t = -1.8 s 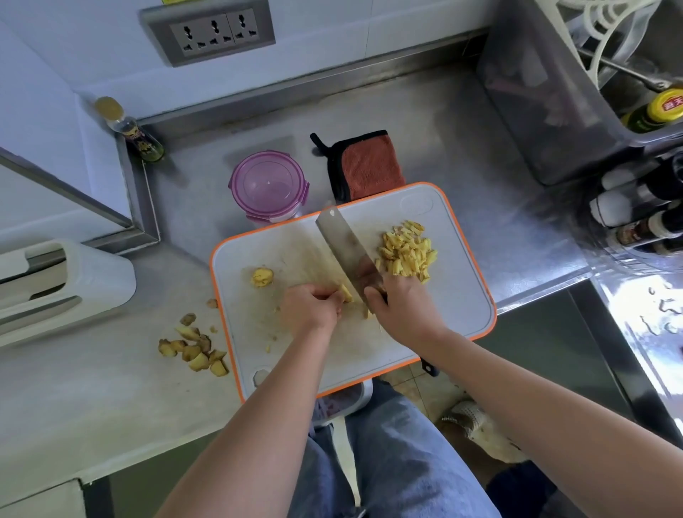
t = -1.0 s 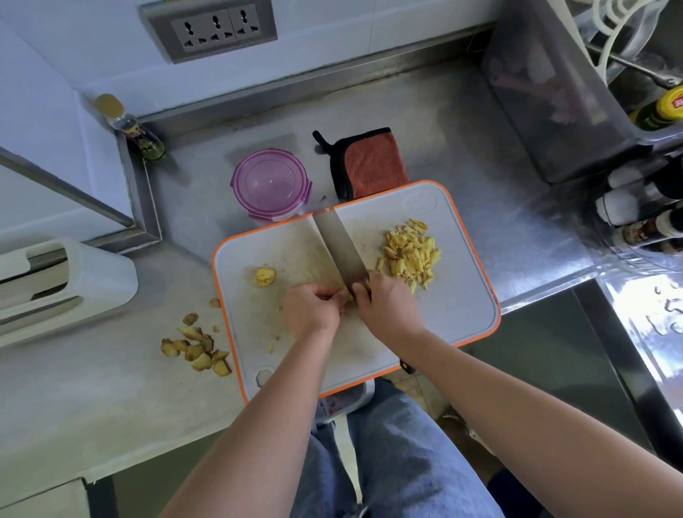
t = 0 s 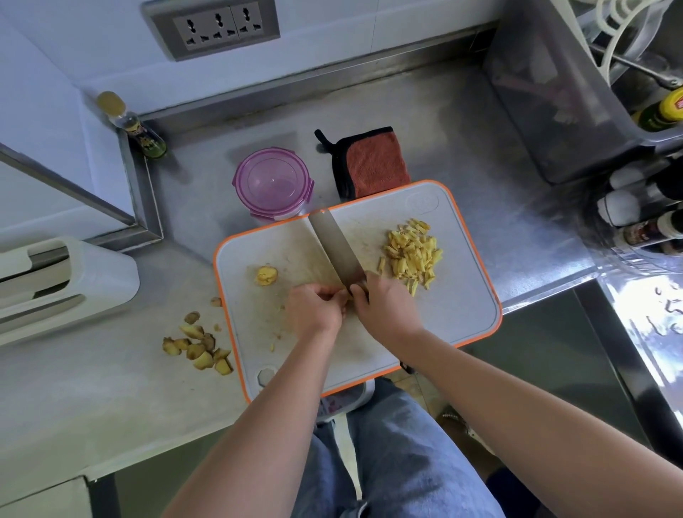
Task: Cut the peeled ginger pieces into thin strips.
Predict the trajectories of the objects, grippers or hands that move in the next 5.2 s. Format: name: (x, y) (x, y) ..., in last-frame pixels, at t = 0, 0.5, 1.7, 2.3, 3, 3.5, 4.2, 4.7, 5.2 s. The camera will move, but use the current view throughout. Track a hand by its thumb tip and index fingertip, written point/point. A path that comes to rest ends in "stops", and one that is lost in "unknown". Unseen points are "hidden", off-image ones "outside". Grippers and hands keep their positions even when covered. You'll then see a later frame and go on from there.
black-handled cleaver: (352, 274) (361, 284) (351, 280) (359, 288) (366, 278) (371, 276) (358, 284) stops
peeled ginger piece: (266, 276) (266, 276) (266, 276) (266, 276) (267, 274) (327, 280) (343, 299) stops
left hand: (346, 293)/(345, 294) (343, 291)/(350, 294) (345, 292)/(347, 292) (318, 285)/(325, 290) (266, 273)/(265, 271) (331, 280)/(323, 281) (343, 289)/(338, 293) stops
right hand: (356, 283)/(365, 293) (367, 294)/(380, 309) (355, 288)/(365, 302) (361, 300)/(372, 312) (368, 288)/(382, 305) (373, 286)/(383, 298) (367, 294)/(380, 305) (362, 296)/(372, 305) (363, 293)/(373, 304)

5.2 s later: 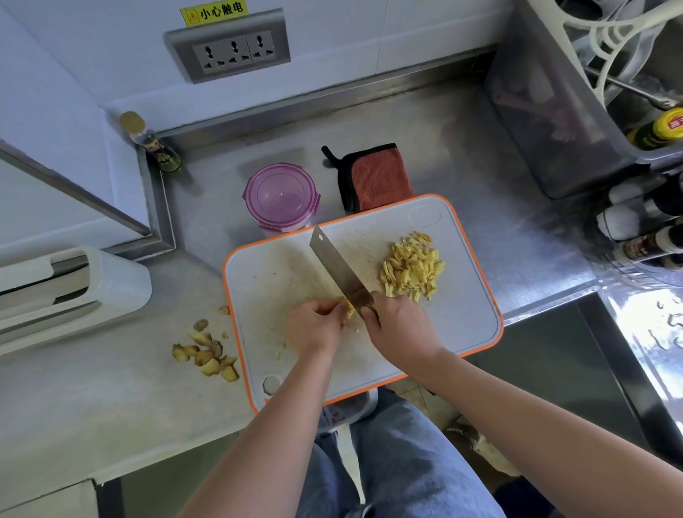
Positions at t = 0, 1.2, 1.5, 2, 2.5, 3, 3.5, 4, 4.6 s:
black-handled cleaver: (357, 296) (359, 301) (352, 294) (352, 295) (350, 300) (350, 299) (349, 290) (350, 295) (342, 297)
right hand: (365, 303)/(375, 314) (367, 311)/(378, 322) (357, 301)/(366, 310) (358, 304)/(368, 312) (357, 305)/(364, 310) (357, 305)/(363, 308) (355, 297)/(364, 307) (357, 307)/(366, 313) (349, 304)/(357, 308)

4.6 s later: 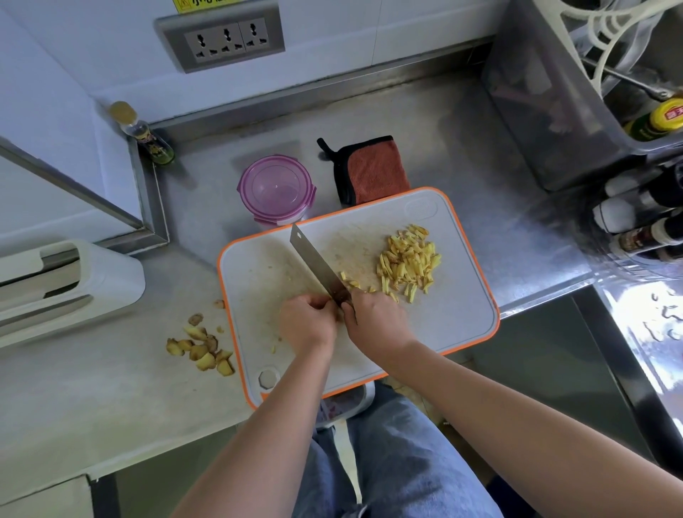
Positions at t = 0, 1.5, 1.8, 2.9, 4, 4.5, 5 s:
black-handled cleaver: (338, 290) (373, 279) (358, 288) (431, 271) (361, 278) (343, 291) (371, 255)
pile of ginger strips: (408, 261) (408, 261) (408, 261) (395, 279) (385, 260) stops
left hand: (332, 301)/(334, 301) (311, 305)/(313, 303) (307, 299)/(310, 304) (351, 288)/(353, 284) (346, 261)/(358, 270) (325, 271)/(336, 282) (370, 255)/(366, 260)
right hand: (346, 297)/(354, 301) (376, 287)/(387, 298) (364, 298)/(374, 307) (441, 283)/(444, 287) (384, 281)/(360, 250) (375, 275)/(363, 249) (386, 303)/(383, 247)

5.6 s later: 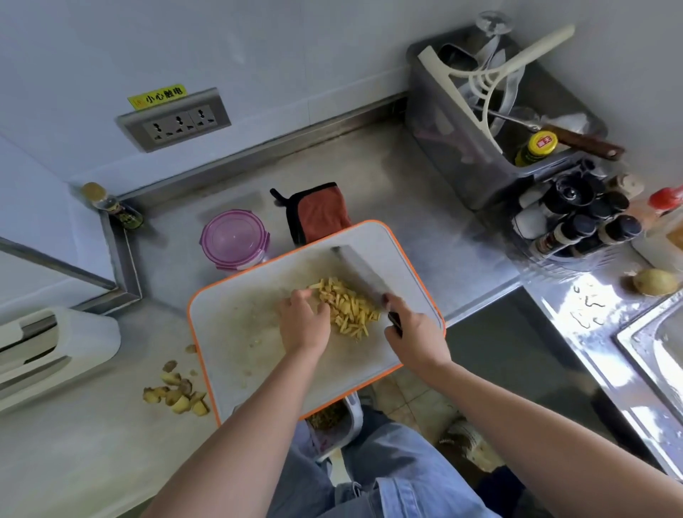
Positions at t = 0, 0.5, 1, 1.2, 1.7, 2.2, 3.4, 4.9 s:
black-handled cleaver: (382, 294) (370, 296) (375, 284) (375, 284) (369, 290) (320, 296) (290, 317) (418, 226)
left hand: (319, 301)/(308, 291) (304, 303)/(306, 304) (351, 308)/(352, 281) (353, 306)/(351, 275) (311, 277)/(295, 266) (303, 286)/(307, 295) (282, 296)/(293, 299) (248, 256)/(257, 267)
right hand: (393, 326)/(385, 296) (382, 317)/(370, 299) (383, 284)/(396, 309) (382, 286)/(393, 308) (378, 297)/(388, 315) (346, 296)/(333, 281) (316, 293)/(301, 270) (407, 260)/(416, 236)

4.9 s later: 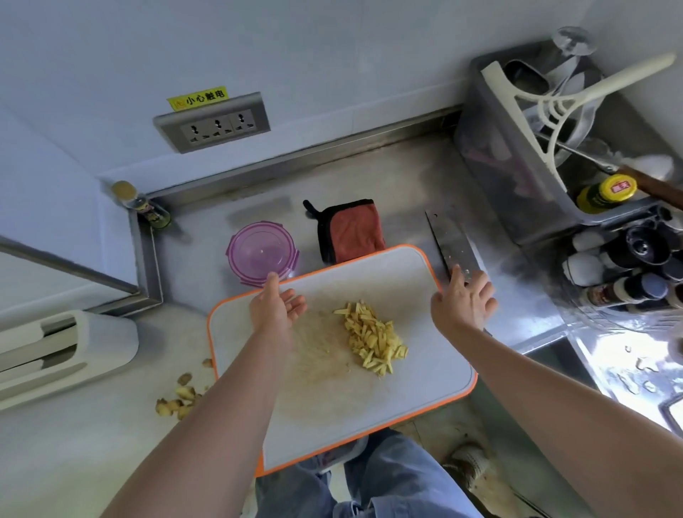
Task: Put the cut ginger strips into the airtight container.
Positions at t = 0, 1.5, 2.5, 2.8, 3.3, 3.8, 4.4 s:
clear round plastic container: (265, 262) (301, 313) (329, 360) (336, 347) (330, 376) (324, 372) (279, 356)
purple clip-lock lid: (261, 253) (304, 296) (335, 338) (343, 323) (337, 352) (331, 346) (289, 316)
left hand: (276, 273)/(283, 284) (299, 314)/(287, 329) (313, 351)/(309, 322) (325, 337)/(310, 323) (316, 350)/(319, 343) (312, 339)/(313, 334) (259, 321)/(277, 302)
right hand: (443, 295)/(455, 269) (318, 285)/(344, 284) (365, 291)/(360, 307) (392, 297)/(380, 319) (354, 292)/(351, 314) (349, 298)/(350, 315) (289, 344)/(280, 308)

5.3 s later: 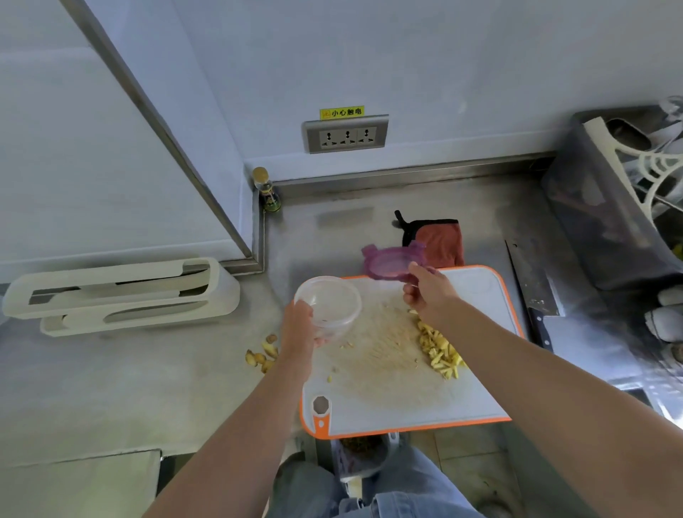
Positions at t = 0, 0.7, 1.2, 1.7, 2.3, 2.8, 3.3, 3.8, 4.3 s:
pile of ginger strips: (438, 347) (438, 347) (438, 347) (438, 347) (438, 347) (438, 347) (435, 360) (432, 369) (428, 365)
clear round plastic container: (328, 307) (335, 307) (361, 350) (354, 433) (374, 487) (408, 471) (422, 463) (417, 465) (413, 464)
purple clip-lock lid: (395, 263) (379, 239) stops
left hand: (309, 311)/(313, 302) (317, 319)/(319, 306) (338, 344)/(343, 343) (331, 415)/(339, 412) (356, 465)/(359, 461) (394, 470)/(386, 452) (407, 455)/(402, 441) (399, 453)/(396, 444) (396, 448)/(396, 443)
right hand: (408, 267)/(408, 270) (385, 291)/(386, 292) (385, 342)/(381, 344) (408, 422)/(399, 439) (408, 434)/(412, 448) (444, 410)/(433, 408) (448, 382)/(447, 351) (441, 406)/(440, 374) (429, 346)/(433, 318)

